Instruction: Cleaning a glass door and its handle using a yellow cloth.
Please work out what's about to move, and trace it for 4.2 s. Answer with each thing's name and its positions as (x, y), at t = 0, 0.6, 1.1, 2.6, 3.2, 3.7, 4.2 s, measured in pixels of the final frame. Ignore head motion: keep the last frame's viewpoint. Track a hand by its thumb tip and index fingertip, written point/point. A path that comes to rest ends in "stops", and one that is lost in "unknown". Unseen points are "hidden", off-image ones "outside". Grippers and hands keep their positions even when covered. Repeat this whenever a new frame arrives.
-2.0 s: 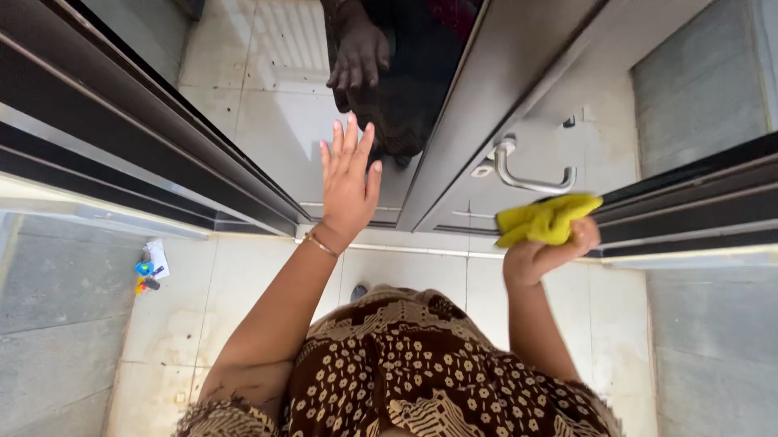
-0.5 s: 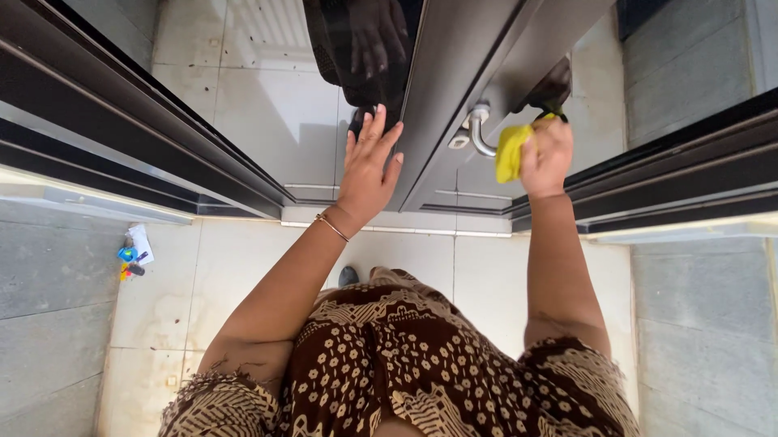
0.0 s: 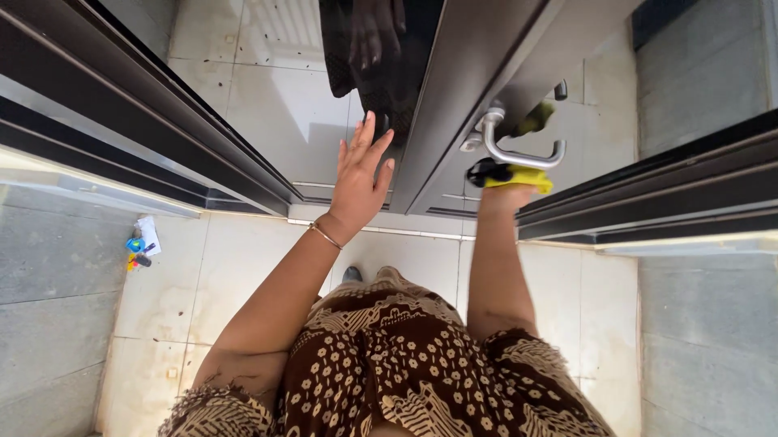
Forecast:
yellow cleaning cloth: (515, 178) (461, 173) (419, 170) (405, 82) (395, 151) (343, 75) (355, 155)
left hand: (390, 163)/(393, 134) (345, 179)/(344, 156) (340, 176)/(337, 153) (308, 144)/(311, 149) (281, 151)/(274, 145) (258, 151)/(246, 149) (285, 157)/(248, 140)
right hand: (545, 178)/(533, 154) (458, 167)/(461, 160) (421, 160)/(422, 152) (424, 85)/(410, 81) (393, 147)/(397, 150) (362, 73)/(349, 73) (348, 149)/(350, 138)

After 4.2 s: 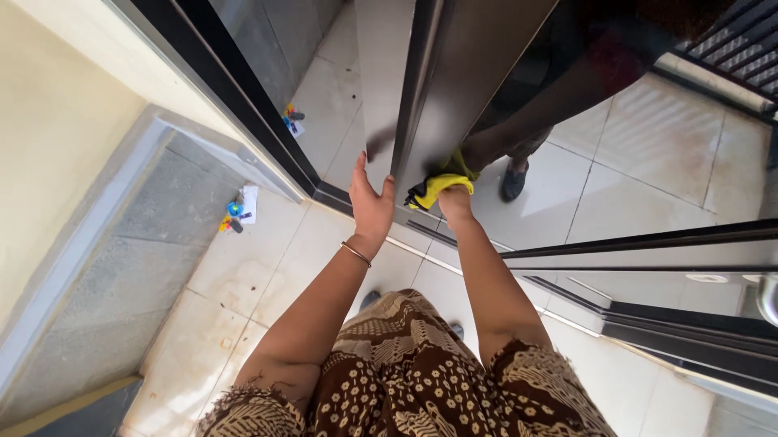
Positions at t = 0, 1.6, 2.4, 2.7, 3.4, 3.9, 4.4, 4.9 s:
yellow cleaning cloth: (440, 188) hidden (495, 60) outside (383, 75) (395, 160) (422, 92) (394, 157)
left hand: (387, 176)/(360, 151) (419, 155)/(385, 128) (420, 159)/(386, 132) (412, 160)/(384, 129) (330, 156)/(350, 146) (323, 161)/(358, 168) (296, 155)/(325, 153) (220, 159)/(248, 154)

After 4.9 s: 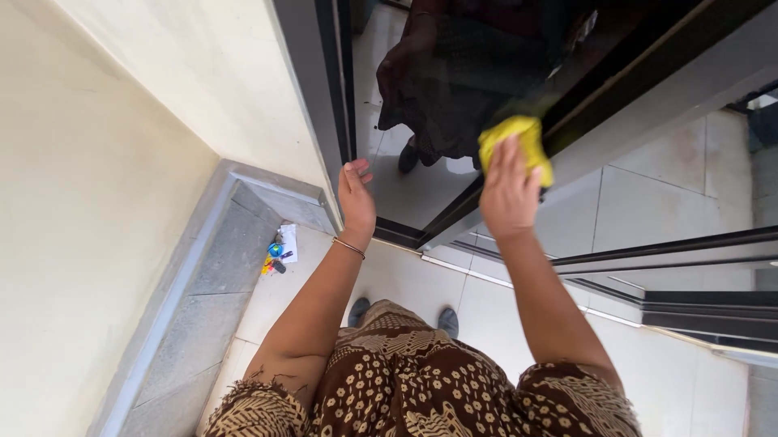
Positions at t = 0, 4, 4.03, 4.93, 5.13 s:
yellow cleaning cloth: (515, 146) outside outside outside (543, 82)
left hand: (348, 166)/(364, 162) (331, 134)/(318, 108) (335, 133)/(321, 107) (403, 124)/(378, 79) (402, 115)/(369, 73)

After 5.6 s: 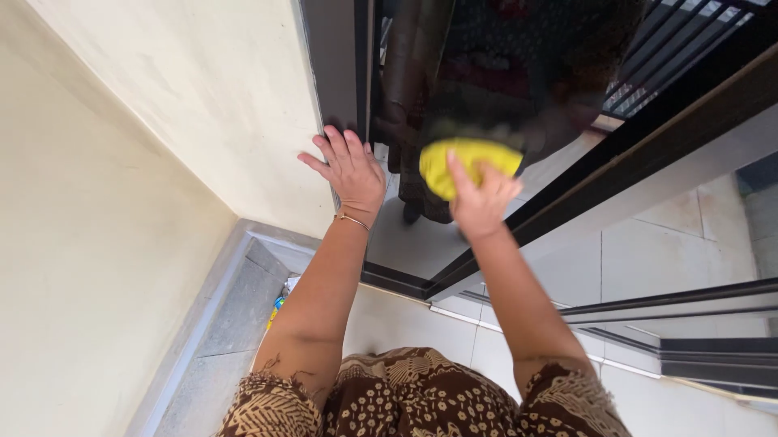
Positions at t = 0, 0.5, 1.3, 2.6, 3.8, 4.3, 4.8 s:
yellow cleaning cloth: (468, 165) outside (647, 53) hidden (475, 222) (451, 209) (421, 193)
right hand: (465, 178)/(451, 155) (426, 20)/outside (657, 67)/(677, 10) unknown

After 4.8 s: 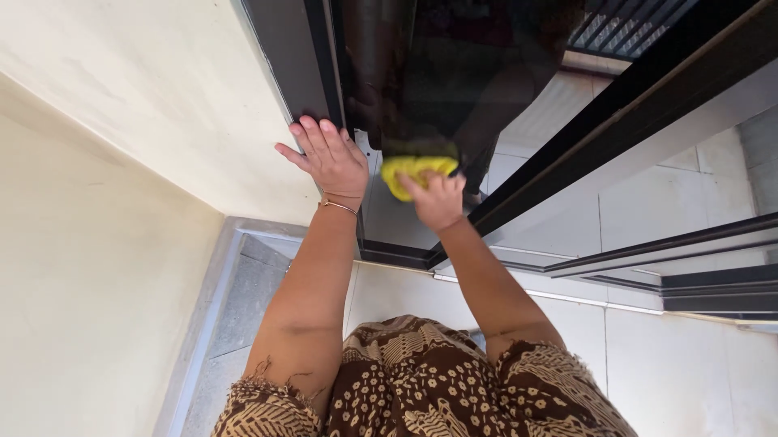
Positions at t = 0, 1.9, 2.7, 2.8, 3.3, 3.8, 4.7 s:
yellow cleaning cloth: (417, 172) (531, 164) (693, 47) (659, 84) (590, 188) (670, 163) outside
left hand: (340, 128)/(319, 116) (526, 166)/(496, 123) (514, 150)/(496, 137) (513, 149)/(496, 136) (510, 147)/(495, 135) (501, 146)/(484, 135) (500, 143)/(480, 131)
right hand: (421, 182)/(401, 169) (506, 177)/(512, 164) (635, 91)/(683, 40) (616, 117)/(646, 78) (594, 199)/(576, 192) unknown

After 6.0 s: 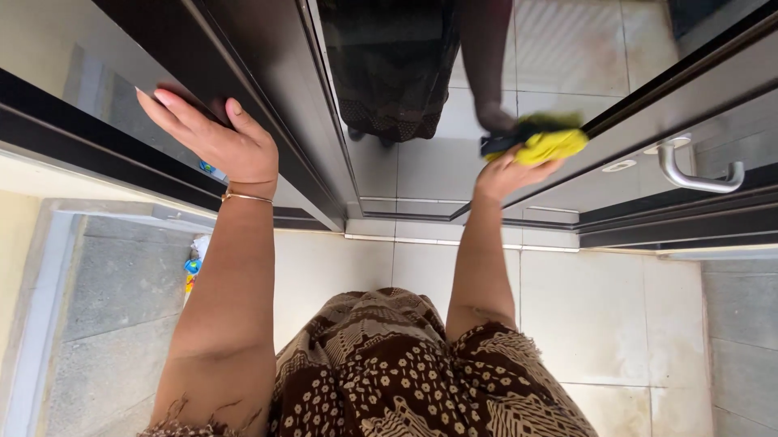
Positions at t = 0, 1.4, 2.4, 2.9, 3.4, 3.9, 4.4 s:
yellow cleaning cloth: (541, 144) outside (571, 103) (538, 149) (562, 157) (589, 166) (518, 200)
left hand: (230, 101)/(158, 92) (278, 88)/(224, 72) (198, 75)/(140, 64) (442, 161)/(453, 126) (537, 169)/(551, 144) (506, 177)/(526, 155) (509, 175)/(524, 155)
right hand: (527, 142)/(566, 146) outside outside (528, 167)/(532, 159) outside (562, 188)/(583, 160) (537, 192)/(526, 176)

